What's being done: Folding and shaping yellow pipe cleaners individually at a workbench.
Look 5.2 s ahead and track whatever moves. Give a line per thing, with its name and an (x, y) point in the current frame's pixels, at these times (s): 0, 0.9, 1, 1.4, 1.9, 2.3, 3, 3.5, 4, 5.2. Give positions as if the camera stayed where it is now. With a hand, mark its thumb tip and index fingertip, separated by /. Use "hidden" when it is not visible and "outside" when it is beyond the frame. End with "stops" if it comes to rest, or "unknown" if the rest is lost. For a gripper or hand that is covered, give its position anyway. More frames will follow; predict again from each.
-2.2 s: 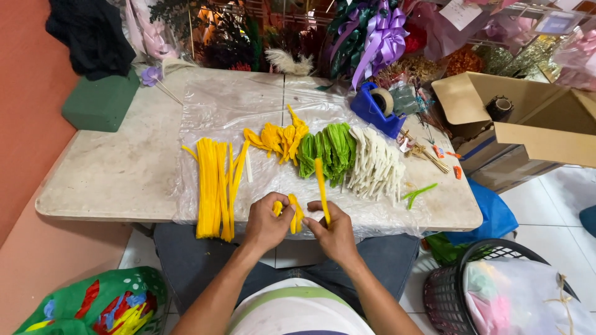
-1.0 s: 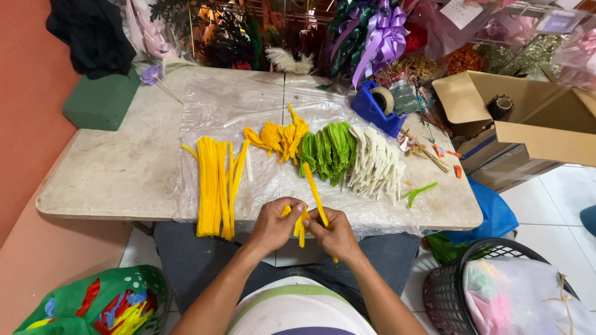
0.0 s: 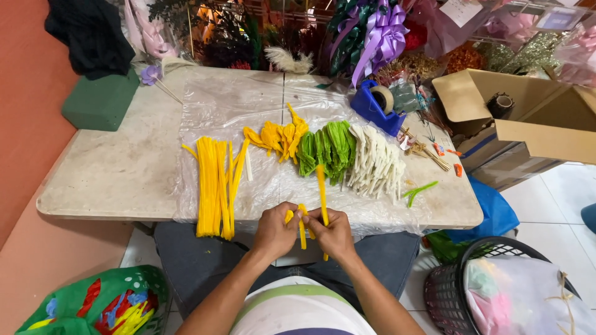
long yellow pipe cleaner: (324, 213) (330, 207) (328, 206) (303, 204) (303, 206) (303, 209) (302, 208) (302, 213) (308, 215) (304, 219)
short yellow pipe cleaner pieces: (300, 218) (277, 208) (266, 199) (292, 213) (292, 217) (292, 216) (293, 218) (294, 224) (296, 235) (297, 236)
left hand: (300, 212)/(299, 210) (276, 200)/(279, 203) (266, 192)/(271, 195) (299, 209)/(304, 206) (298, 212)/(303, 207) (296, 216)/(298, 220) (295, 220)/(301, 215) (299, 220)/(297, 226) (309, 226)/(304, 247) (294, 207)/(297, 197)
right hand: (303, 219)/(303, 219) (318, 215)/(317, 208) (326, 221)/(324, 207) (302, 213)/(296, 224) (311, 215)/(306, 218) (307, 214)/(306, 216) (305, 214)/(304, 213) (303, 216)/(301, 215) (307, 212)/(304, 216) (305, 221)/(301, 224)

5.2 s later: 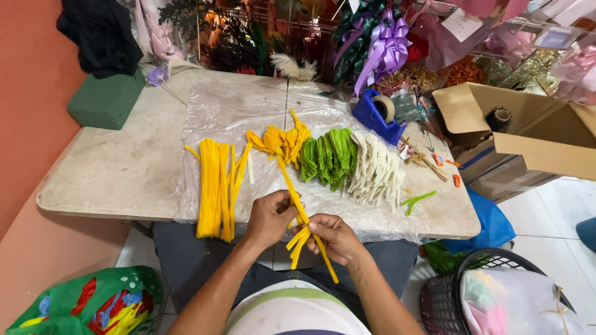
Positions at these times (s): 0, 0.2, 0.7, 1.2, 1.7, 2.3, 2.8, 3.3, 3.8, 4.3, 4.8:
long yellow pipe cleaner: (306, 221) (307, 222) (313, 222) (324, 212) (306, 206) (306, 209) (308, 215) (306, 221) (303, 218) (297, 217) (292, 227)
short yellow pipe cleaner pieces: (299, 238) (299, 238) (307, 239) (312, 227) (303, 227) (306, 226) (309, 231) (307, 235) (303, 235) (295, 237) (283, 247)
left hand: (298, 209)/(300, 199) (297, 208)/(303, 203) (295, 212)/(298, 200) (284, 193)/(287, 196) (303, 210)/(304, 206) (303, 215)/(303, 217) (302, 221)/(304, 228) (300, 229)/(302, 235) (304, 223)/(300, 232) (300, 216)/(297, 229) (298, 223)/(296, 234)
right hand: (308, 223)/(304, 226) (307, 224)/(302, 227) (316, 226)/(313, 228) (324, 213)/(321, 216) (311, 214)/(307, 216) (311, 218)/(310, 213) (310, 219)/(313, 214) (309, 221)/(309, 218) (307, 222)/(306, 220) (304, 225)/(304, 221) (339, 204)/(340, 202)

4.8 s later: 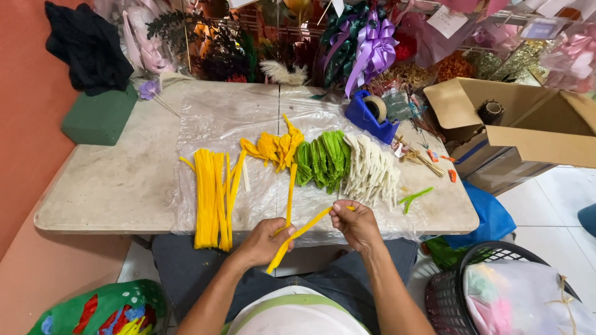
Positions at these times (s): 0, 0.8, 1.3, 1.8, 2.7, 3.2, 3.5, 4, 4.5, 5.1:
long yellow pipe cleaner: (289, 233) (307, 233) (330, 222) (314, 207) (315, 210) (302, 224) (301, 222) (301, 218) (306, 221) (310, 217)
short yellow pipe cleaner pieces: (280, 253) (283, 264) (311, 241) (303, 235) (302, 227) (287, 227) (288, 223) (283, 223) hidden hidden
left hand: (293, 229)/(292, 240) (303, 247)/(296, 261) (320, 234)/(321, 251) (306, 220)/(315, 227) (305, 225)/(308, 228) (295, 226)/(298, 229) (292, 222)/(298, 223) (289, 223)/(295, 224) (298, 220)/(303, 223) (300, 224)/(309, 224)
right hand: (334, 207)/(335, 205) (314, 195)/(306, 193) (351, 174)/(346, 173) (310, 204)/(301, 211) (315, 207)/(308, 209) (310, 217)/(300, 209) (307, 225)/(298, 225) (308, 224)/(308, 214) (309, 217)/(308, 223) (309, 214)/(316, 232)

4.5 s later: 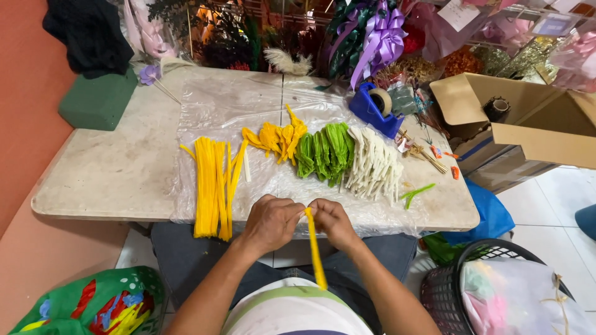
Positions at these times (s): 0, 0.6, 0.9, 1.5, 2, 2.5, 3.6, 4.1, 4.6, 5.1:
long yellow pipe cleaner: (308, 214) (312, 210) (313, 207) (307, 203) (301, 202) (302, 205) (305, 207) stops
short yellow pipe cleaner pieces: hidden hidden hidden (293, 220) (306, 223) (304, 229) (304, 226) (307, 230) (302, 225) (302, 224)
left hand: (300, 212)/(305, 215) (302, 216)/(311, 217) (305, 215)/(310, 219) (301, 215)/(305, 214) (300, 210)/(303, 207) (296, 217)/(298, 212) (297, 223)/(297, 210) (299, 218)/(300, 224) (301, 220)/(302, 224) (303, 227)/(303, 221)
right hand: (311, 210)/(309, 215) (311, 207)/(318, 225) (313, 202)/(313, 217) (306, 203)/(296, 208) (306, 211)/(304, 208) (300, 216)/(300, 214) (304, 217)/(301, 218) (308, 221)/(309, 225) (308, 217)/(308, 219) (308, 218)/(310, 220)

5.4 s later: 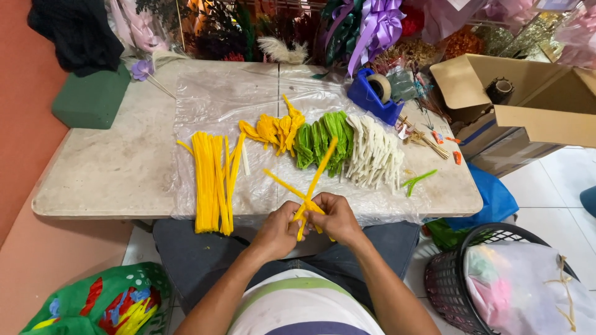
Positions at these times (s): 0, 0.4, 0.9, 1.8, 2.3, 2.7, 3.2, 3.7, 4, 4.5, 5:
long yellow pipe cleaner: (307, 200) (319, 188) (318, 195) (311, 196) (315, 198) (310, 195) (307, 205) (300, 202) (304, 203) stops
short yellow pipe cleaner pieces: (304, 216) (310, 205) (313, 212) (310, 212) (313, 214) (309, 211) (311, 224) (311, 219) (307, 224) (304, 219) (307, 226)
left hand: (299, 220)/(305, 214) (302, 217)/(301, 219) (301, 229)/(297, 219) (309, 217)/(311, 218) (304, 220)/(305, 219) (301, 216)/(305, 221) (311, 211)/(308, 211) (301, 206)/(296, 210) (300, 209)/(298, 208) (296, 214)/(297, 211) (303, 212)/(305, 212)
right hand: (304, 216)/(307, 212) (313, 199)/(315, 200) (314, 209)/(317, 206) (311, 207)/(312, 204) (309, 205)/(314, 210) (310, 204)/(313, 211) (311, 222)/(312, 220) (312, 214)/(307, 215) (311, 219)/(308, 218) (318, 216)/(317, 217) (308, 212)/(306, 213)

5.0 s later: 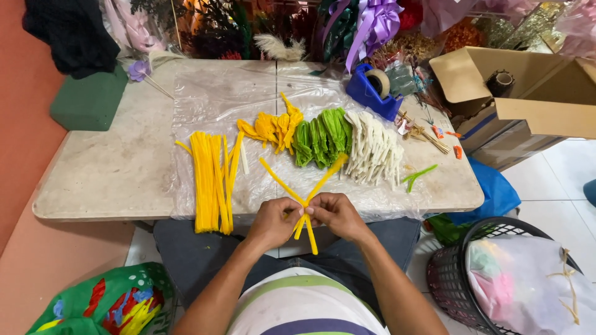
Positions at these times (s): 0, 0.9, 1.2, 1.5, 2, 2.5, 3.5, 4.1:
long yellow pipe cleaner: (304, 204) (314, 198) (316, 200) (315, 196) stops
short yellow pipe cleaner pieces: (305, 224) (310, 219) (315, 218) (314, 216) stops

